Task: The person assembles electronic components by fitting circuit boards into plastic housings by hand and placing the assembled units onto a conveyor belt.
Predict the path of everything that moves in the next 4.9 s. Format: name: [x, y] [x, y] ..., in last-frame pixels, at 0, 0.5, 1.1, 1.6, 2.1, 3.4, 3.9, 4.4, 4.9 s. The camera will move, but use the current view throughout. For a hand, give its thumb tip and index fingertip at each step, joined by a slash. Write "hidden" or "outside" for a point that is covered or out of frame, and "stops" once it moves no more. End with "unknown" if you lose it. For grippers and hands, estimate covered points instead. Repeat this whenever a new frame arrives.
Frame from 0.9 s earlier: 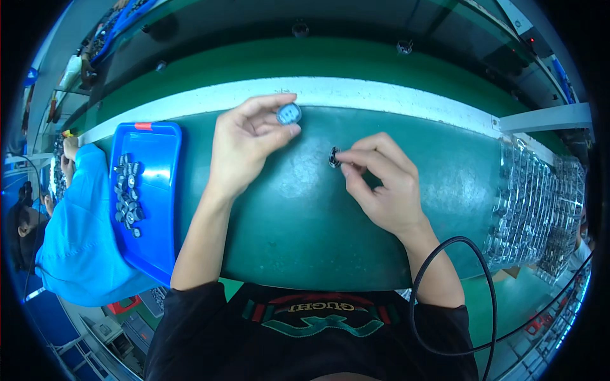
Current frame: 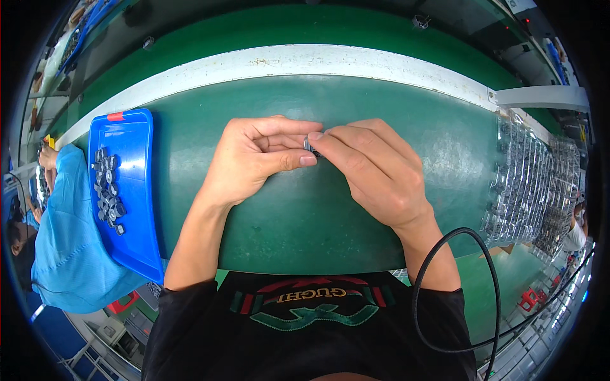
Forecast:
gray plastic housing: [309, 143] [305, 138] [250, 105] [122, 107] [140, 110] [175, 105] [169, 112] [283, 54] [437, 34]
small dark circuit board: hidden hidden hidden [115, 109] [124, 106] [166, 94] [163, 111] hidden hidden
left hand: [309, 157]/[317, 126] [304, 150]/[317, 126] [246, 128]/[247, 85] [133, 118]/[116, 88] [154, 124]/[133, 88] [186, 122]/[168, 88] [184, 126]/[169, 87] [209, 146]/[196, 111] [136, 263]/[123, 257]
right hand: [334, 160]/[325, 137] [326, 165]/[309, 146] [266, 104]/[261, 86] [127, 101]/[107, 93] [131, 88]/[121, 77] [171, 82]/[169, 76] [178, 103]/[161, 94] [298, 42]/[293, 35] [442, 25]/[444, 16]

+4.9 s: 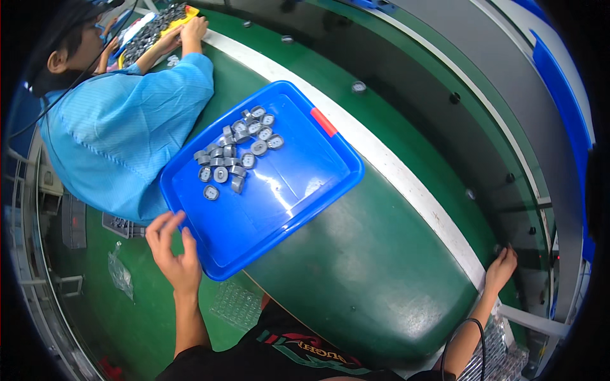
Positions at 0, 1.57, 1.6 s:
blue plastic tray of gray housings: [259, 177] [260, 162] [265, 161]
left hand: [187, 236]/[180, 220] [198, 231]/[169, 204] [198, 230]/[166, 203]
right hand: [505, 248]/[511, 242] [331, 205]/[329, 173] [355, 224]/[353, 195]

